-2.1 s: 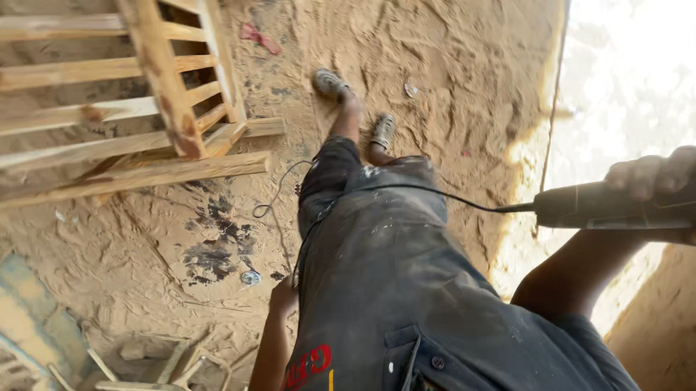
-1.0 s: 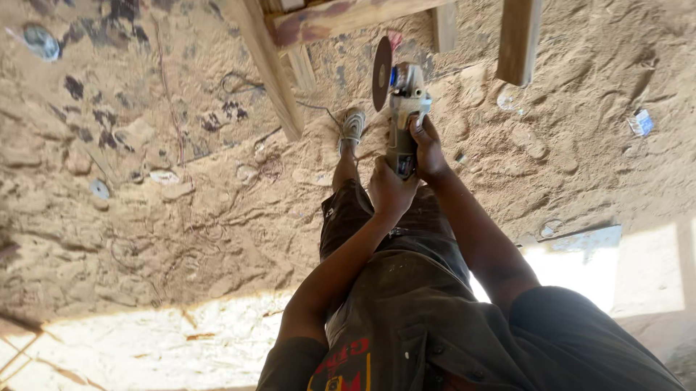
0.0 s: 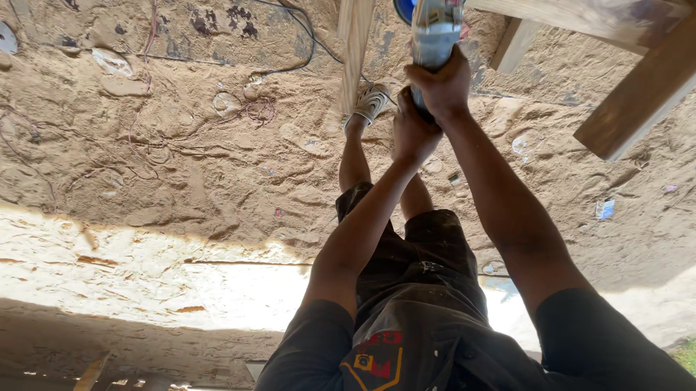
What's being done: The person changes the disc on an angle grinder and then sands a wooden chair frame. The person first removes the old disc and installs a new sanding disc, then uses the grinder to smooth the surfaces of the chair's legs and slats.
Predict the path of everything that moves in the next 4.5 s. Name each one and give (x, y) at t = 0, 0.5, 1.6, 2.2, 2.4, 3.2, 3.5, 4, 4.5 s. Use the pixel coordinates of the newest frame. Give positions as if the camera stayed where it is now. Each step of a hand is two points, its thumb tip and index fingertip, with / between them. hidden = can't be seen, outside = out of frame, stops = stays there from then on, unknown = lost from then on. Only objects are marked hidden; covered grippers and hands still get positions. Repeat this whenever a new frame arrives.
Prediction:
corded angle grinder with blue sanding disc: (436, 38) (426, 15) (431, 36) (415, 51) (428, 59) (422, 35) (413, 61) (473, 75) (462, 66)
left hand: (442, 112)/(411, 85) (434, 79)/(402, 47) (429, 100)/(403, 68) (427, 109)/(398, 83) (428, 118)/(404, 90) (426, 95)/(396, 63) (425, 120)/(397, 92) (435, 129)/(423, 94) (435, 125)/(418, 90)
right hand: (411, 68)/(426, 52) (398, 31)/(418, 14) (404, 58)/(422, 39) (392, 69)/(409, 51) (403, 78)/(419, 62) (395, 51)/(411, 31) (390, 82)/(407, 64) (434, 86)/(445, 74) (427, 81)/(439, 69)

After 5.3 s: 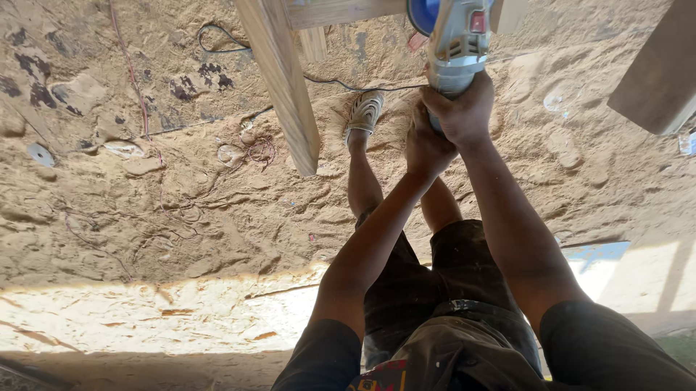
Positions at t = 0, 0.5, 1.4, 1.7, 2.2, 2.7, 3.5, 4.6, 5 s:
corded angle grinder with blue sanding disc: (457, 54) (433, 55) (493, 45) (579, 20) (571, 40) (579, 12) (505, 50) (542, 25) (485, 44)
left hand: (466, 126)/(428, 90) (464, 127)/(425, 98) (499, 125)/(474, 86) (541, 103)/(529, 59) (518, 125)/(511, 69) (531, 99)/(522, 42) (473, 128)/(455, 80) (510, 109)/(496, 56) (471, 124)/(443, 80)
right hand: (428, 90)/(439, 69) (416, 90)/(441, 70) (474, 85)/(495, 62) (544, 41)/(558, 30) (534, 64)/(542, 56) (551, 31)/(561, 22) (480, 76)/(492, 64) (510, 51)/(525, 35) (456, 73)/(470, 59)

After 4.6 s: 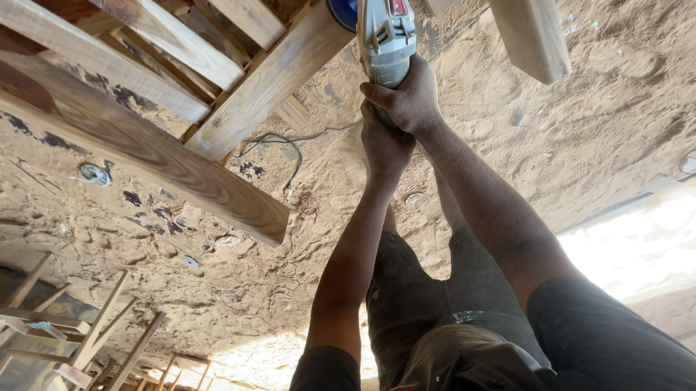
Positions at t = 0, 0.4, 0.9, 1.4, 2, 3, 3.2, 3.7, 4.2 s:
corded angle grinder with blue sanding disc: (387, 46) (358, 82) (318, 126) (389, 84) (292, 159) (386, 120) (359, 112) (116, 1) outside
left hand: (415, 118)/(371, 87) (395, 142)/(351, 122) (376, 163)/(333, 154) (401, 148)/(364, 129) (356, 179)/(321, 175) (370, 259)/(365, 254) (327, 287)/(325, 282) (230, 239)/(222, 233) outside
right hand: (365, 88)/(379, 61) (338, 125)/(352, 102) (312, 165)/(316, 135) (360, 130)/(364, 114) (293, 194)/(293, 168) (387, 148)/(369, 115) (358, 147)/(346, 103) (121, 57)/(123, 9) outside

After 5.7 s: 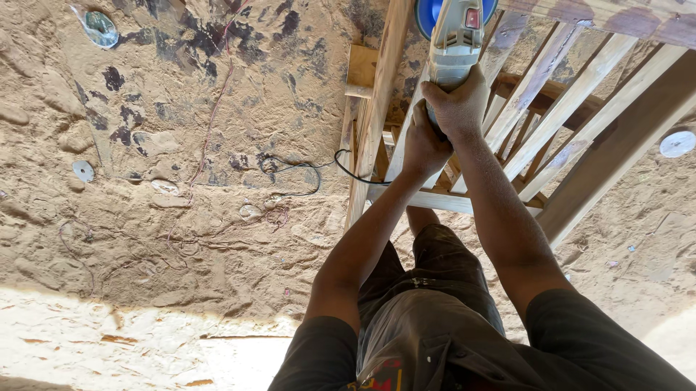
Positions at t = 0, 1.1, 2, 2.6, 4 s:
corded angle grinder with blue sanding disc: (455, 52) (497, 47) (576, 56) (557, 29) (662, 46)
left hand: (457, 129)/(427, 98) (471, 129)/(447, 88) (519, 130)/(509, 85) (542, 122)/(521, 85) (594, 111)/(612, 64)
right hand: (429, 82)/(448, 61) (462, 74)/(477, 59) (538, 72)/(554, 56) (524, 64)/(541, 46) (646, 46)/(654, 43)

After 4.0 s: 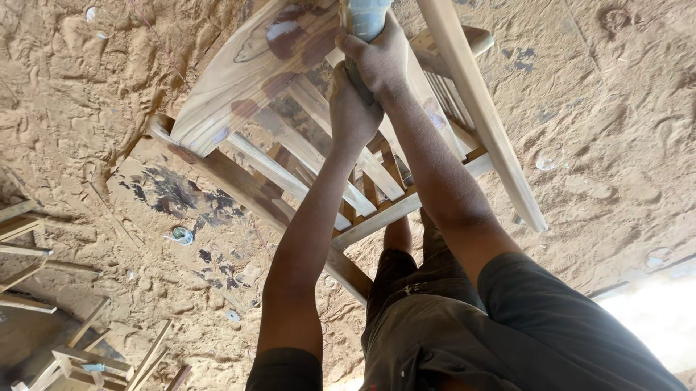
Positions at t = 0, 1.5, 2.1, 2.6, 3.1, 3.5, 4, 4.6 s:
corded angle grinder with blue sanding disc: (364, 20) (372, 59) (387, 47) (358, 72) (372, 21) (360, 43) (375, 49) (323, 72)
left hand: (381, 94)/(349, 62) (389, 139)/(361, 113) (388, 128)/(362, 94) (380, 146)/(348, 116) (377, 104)/(352, 73) (371, 126)/(342, 92) (384, 127)/(357, 98) (358, 137)/(324, 120)
right hand: (343, 42)/(361, 20) (352, 100)/(365, 79) (363, 77)/(377, 64) (342, 109)/(357, 90) (349, 49)/(362, 37) (337, 77)/(353, 60) (350, 82)/(362, 68) (312, 111)/(321, 89)

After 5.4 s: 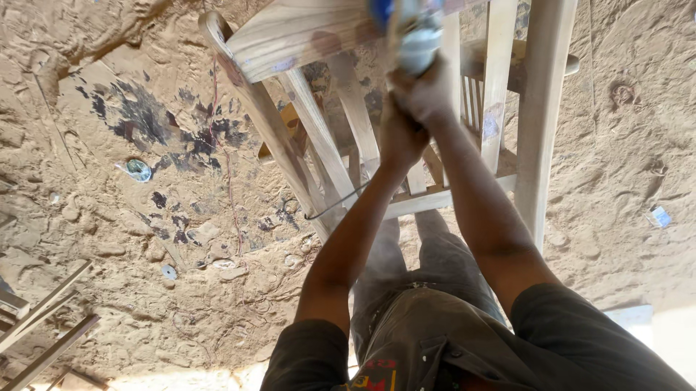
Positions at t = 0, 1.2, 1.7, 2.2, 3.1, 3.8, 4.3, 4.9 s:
corded angle grinder with blue sanding disc: (415, 41) (343, 79) (471, 50) (360, 76) (408, 74) (367, 91) (464, 64) (324, 102)
left hand: (431, 114)/(405, 92) (396, 140)/(361, 126) (459, 133)/(434, 99) (397, 135)/(362, 120) (426, 148)/(392, 122) (419, 141)/(380, 131) (447, 142)/(424, 109) (383, 150)/(347, 142)
right hand: (393, 71)/(407, 52) (343, 119)/(351, 95) (442, 82)/(450, 70) (350, 110)/(361, 90) (387, 114)/(393, 99) (362, 131)/(370, 110) (427, 99)/(435, 79) (331, 135)/(338, 115)

